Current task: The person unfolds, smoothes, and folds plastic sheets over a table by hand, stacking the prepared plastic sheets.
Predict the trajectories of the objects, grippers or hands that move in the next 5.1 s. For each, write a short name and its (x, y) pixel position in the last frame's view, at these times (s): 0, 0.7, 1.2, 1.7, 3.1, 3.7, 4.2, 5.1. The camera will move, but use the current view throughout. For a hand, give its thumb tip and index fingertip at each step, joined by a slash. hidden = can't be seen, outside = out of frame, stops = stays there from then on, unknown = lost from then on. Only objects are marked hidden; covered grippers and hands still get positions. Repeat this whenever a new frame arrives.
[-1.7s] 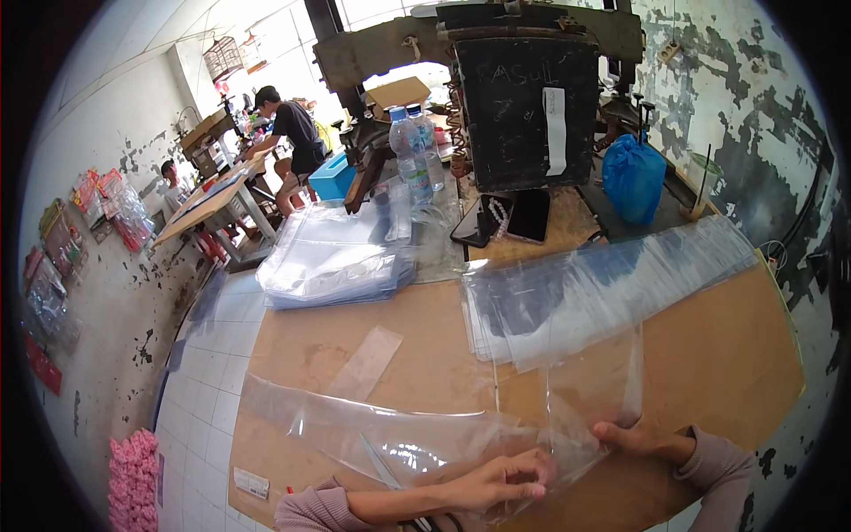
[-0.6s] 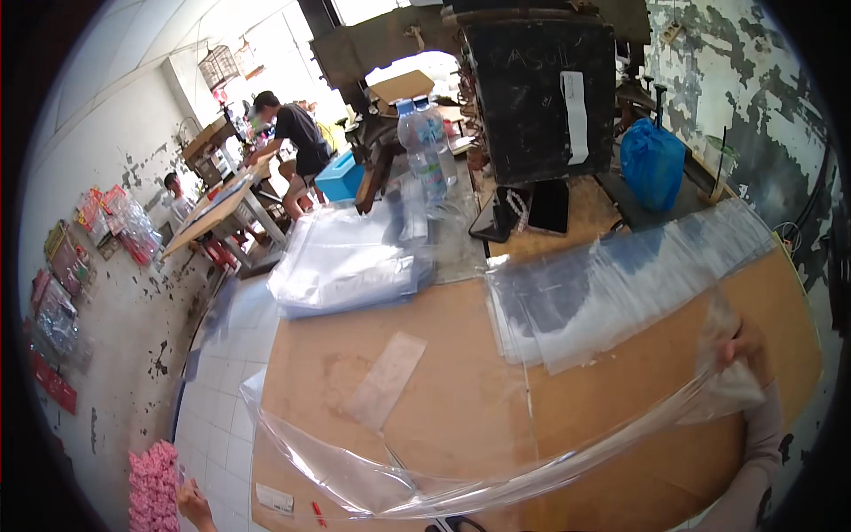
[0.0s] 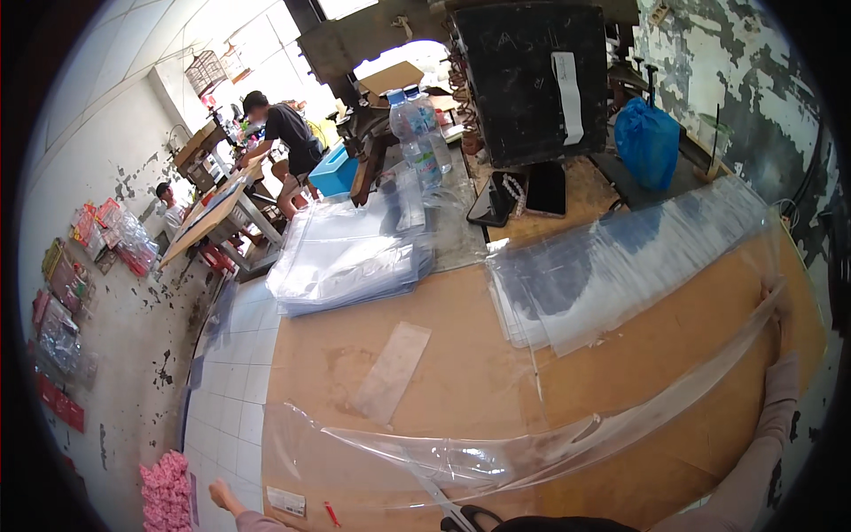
clear plastic sheet: (672, 396) (665, 344) (662, 356) (683, 359) (782, 380) (705, 449) (710, 363) (712, 388)
clear plastic sheet: (406, 459) (424, 419) (395, 410) (392, 422) (420, 500) (445, 486) (438, 451) (398, 461)
left hand: (217, 475)/(219, 483) (332, 437)/(319, 400) (485, 402)/(475, 351) (517, 376)/(507, 367) (217, 471)/(222, 486) (306, 442)/(301, 429) (247, 465)/(243, 462) (554, 433)/(540, 402)
right hand: (767, 270)/(767, 284) (770, 253)/(769, 268) (763, 246)/(774, 224) (535, 383)/(530, 351) (673, 497)/(677, 486) (759, 387)/(770, 373) (663, 400)/(647, 381) (575, 442)/(572, 388)

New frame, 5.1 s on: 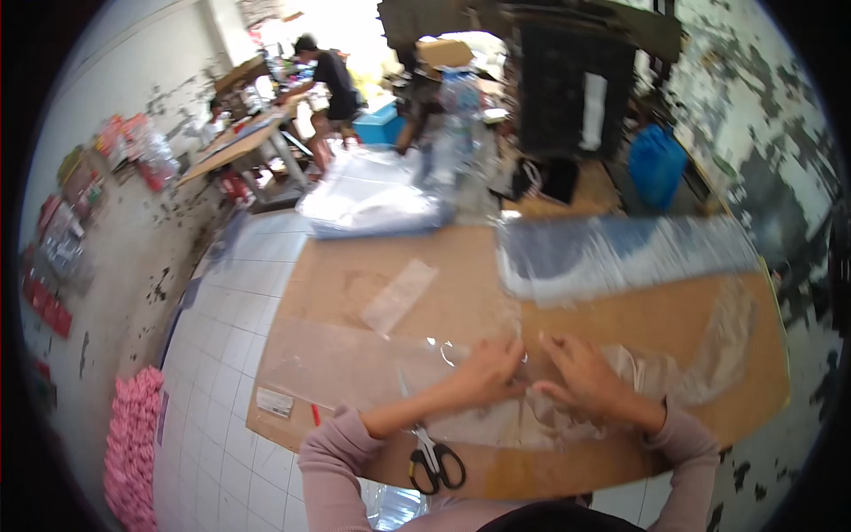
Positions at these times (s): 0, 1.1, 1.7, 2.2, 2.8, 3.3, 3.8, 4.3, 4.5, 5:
clear plastic sheet: (665, 372) (706, 352) (740, 394) (650, 348) (640, 347) (590, 357) (592, 365) (652, 242) (638, 244) (628, 260)
clear plastic sheet: (386, 379) (391, 371) (313, 369) (474, 332) stops
left hand: (524, 381)/(518, 350) (477, 453)/(490, 434) (271, 363)/(280, 356) (591, 369)/(591, 348) (560, 298)/(564, 291) (508, 282)/(492, 307) (480, 259)/(465, 287) (454, 202)/(448, 231) (484, 236)/(478, 250) (534, 296)/(522, 267)
right hand: (541, 387)/(547, 338) (595, 474)/(577, 462) (771, 343)/(766, 358) (637, 273)/(644, 292) (629, 266)/(636, 281) (717, 344)/(745, 325) (727, 393)/(723, 367) (811, 278)/(811, 268) (779, 263)/(778, 253) (734, 277)/(734, 252)

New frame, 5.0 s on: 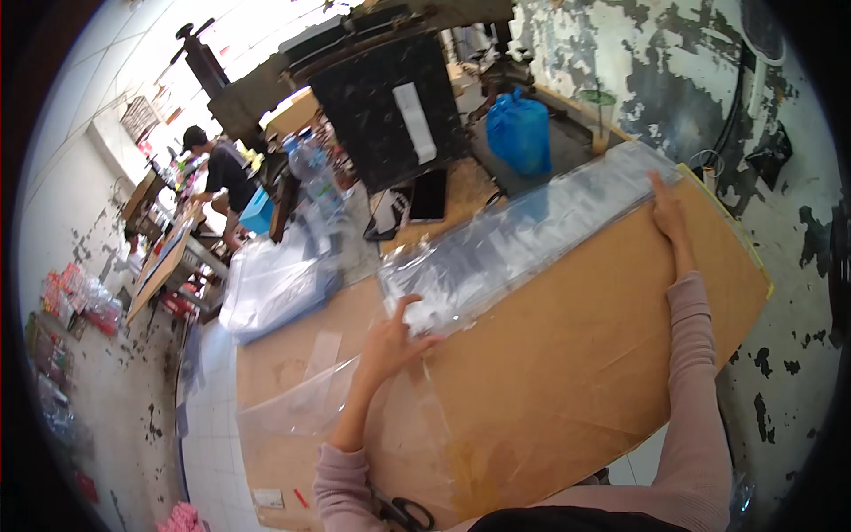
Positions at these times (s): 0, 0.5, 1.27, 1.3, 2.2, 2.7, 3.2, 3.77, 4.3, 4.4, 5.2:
clear plastic sheet: (532, 239) (530, 236) hidden hidden (531, 222) stops
clear plastic sheet: (332, 406) (332, 406) (303, 400) (299, 401) (284, 405) (299, 403) (348, 370) (325, 401) (326, 412) (335, 417) (354, 375)
long clear plastic strip: hidden hidden outside outside outside (233, 434) (250, 412) (243, 429) (244, 428) (242, 427) (250, 424)
left hand: (435, 328)/(414, 305) (424, 320)/(410, 307) (486, 263)/(451, 262) (482, 263)/(448, 264) (460, 299)/(429, 296) (452, 303)/(431, 308) (435, 283)/(413, 286) (455, 314)/(438, 309) (488, 328)/(477, 310) (488, 343)/(480, 324) (399, 284)/(387, 302)
right hand: (656, 198)/(646, 175) (526, 301)/(517, 297) (480, 301)/(456, 310) (477, 303)/(456, 309) (492, 283)/(489, 288) (490, 298)/(488, 294) (478, 315)/(479, 311) (488, 300)/(485, 297) (508, 297)/(508, 293) (498, 304)/(499, 304) (466, 333)/(469, 321)

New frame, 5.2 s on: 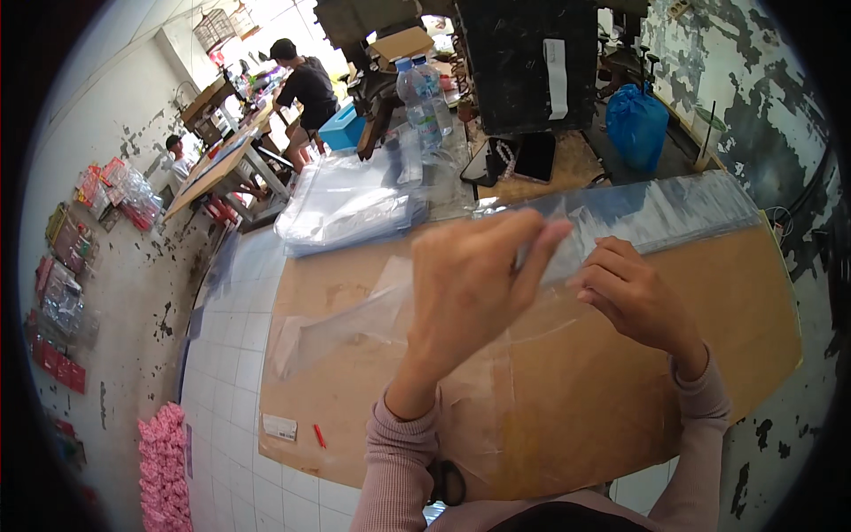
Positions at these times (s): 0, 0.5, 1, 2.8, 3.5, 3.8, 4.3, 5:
clear plastic sheet: (465, 313) (326, 314) (408, 348) (555, 328) (620, 327) (641, 210) (568, 163) (585, 175)
long clear plastic strip: (306, 346) (258, 356) (276, 367) (319, 373) (344, 425) (332, 385) (337, 332) (338, 336)
left hand: (551, 224)/(527, 239) (306, 176)/(319, 187) (580, 328)/(564, 336) (326, 395)/(326, 390) (647, 334)/(642, 275) (611, 208)/(594, 210) (529, 95)/(554, 119) (558, 146)/(546, 143)
right hand: (580, 298)/(587, 287) (598, 418)/(605, 416) (579, 351)/(546, 330) unknown

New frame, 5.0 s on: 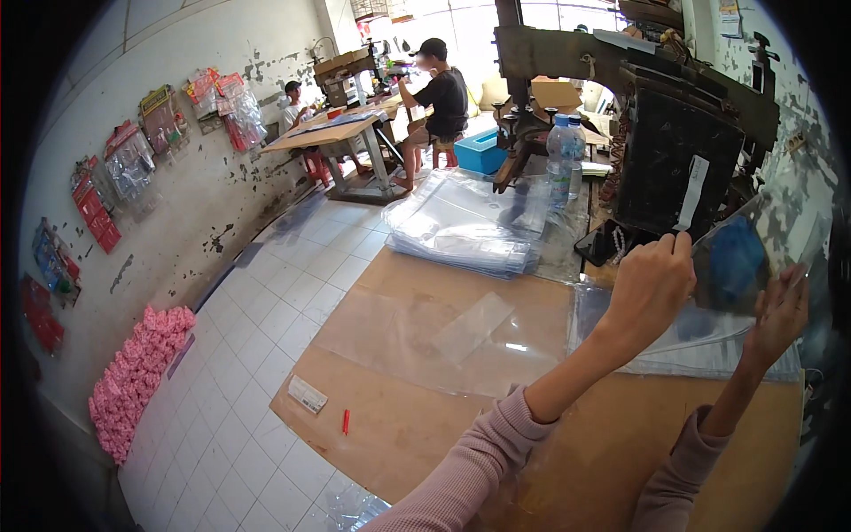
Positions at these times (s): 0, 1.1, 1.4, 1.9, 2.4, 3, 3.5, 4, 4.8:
clear plastic sheet: (691, 293) (681, 292) (686, 303) (646, 341) (641, 407) (614, 445) (638, 455) (637, 444) (633, 447)
long clear plastic strip: (425, 343) (426, 339) (431, 337) (443, 330) (419, 371) (422, 368) (435, 368) stops
left hand: (684, 261)/(678, 256) (670, 236)/(662, 233) (680, 261)/(675, 256) (493, 418)/(492, 421) (211, 359)/(212, 356) (262, 315)/(263, 314) outside (201, 443)/(204, 462) (185, 334)/(166, 313)
right hand: (800, 270)/(786, 273) (760, 246)/(754, 254) (756, 245)/(749, 252) (750, 261)/(740, 271) (799, 352)/(797, 344) (795, 403)/(789, 398) (793, 428)/(785, 427) (791, 411)/(781, 414) (799, 413)/(784, 425)

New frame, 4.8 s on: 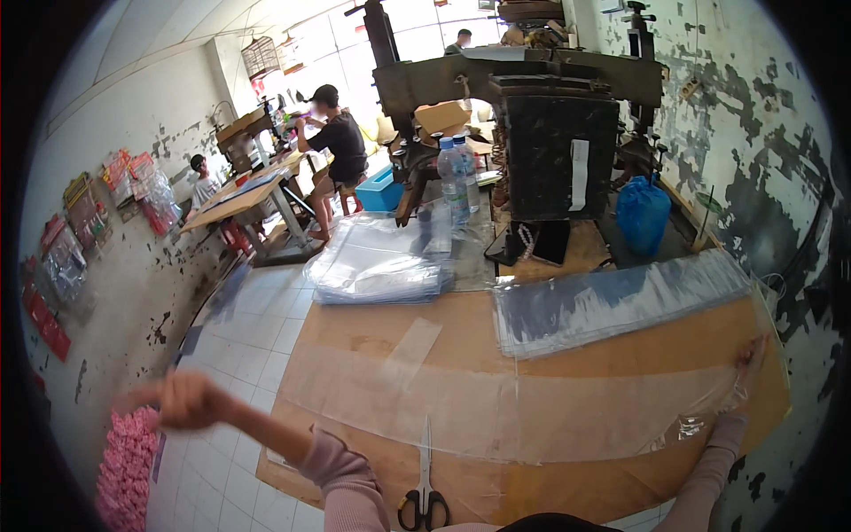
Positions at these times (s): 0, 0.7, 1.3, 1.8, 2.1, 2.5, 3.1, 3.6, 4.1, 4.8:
clear plastic sheet: (618, 415) (631, 411) (641, 417) (656, 438) (658, 436) (665, 430) (703, 415) (743, 454) (638, 428) (615, 399)
long clear plastic strip: (399, 396) (396, 384) (398, 391) (417, 418) (402, 413) (407, 411) (402, 429) (333, 415) (424, 407) (424, 407)
left hand: (168, 425)/(147, 410) (514, 292)/(531, 265) (515, 400)/(505, 379) (540, 424)/(537, 413) (529, 435)/(526, 423) (528, 431)/(530, 415) (457, 493)/(472, 486) (308, 416)/(313, 426) (574, 387)/(576, 381) (581, 328)/(570, 349)
right hand: (779, 333)/(767, 348) (790, 346)/(778, 348) (791, 372)/(792, 372) (580, 408)/(582, 389) (534, 434)/(542, 423) (539, 441)/(550, 432) (594, 528)/(578, 512) (790, 372)/(783, 386) (633, 358)/(640, 377) (649, 524)/(646, 523)

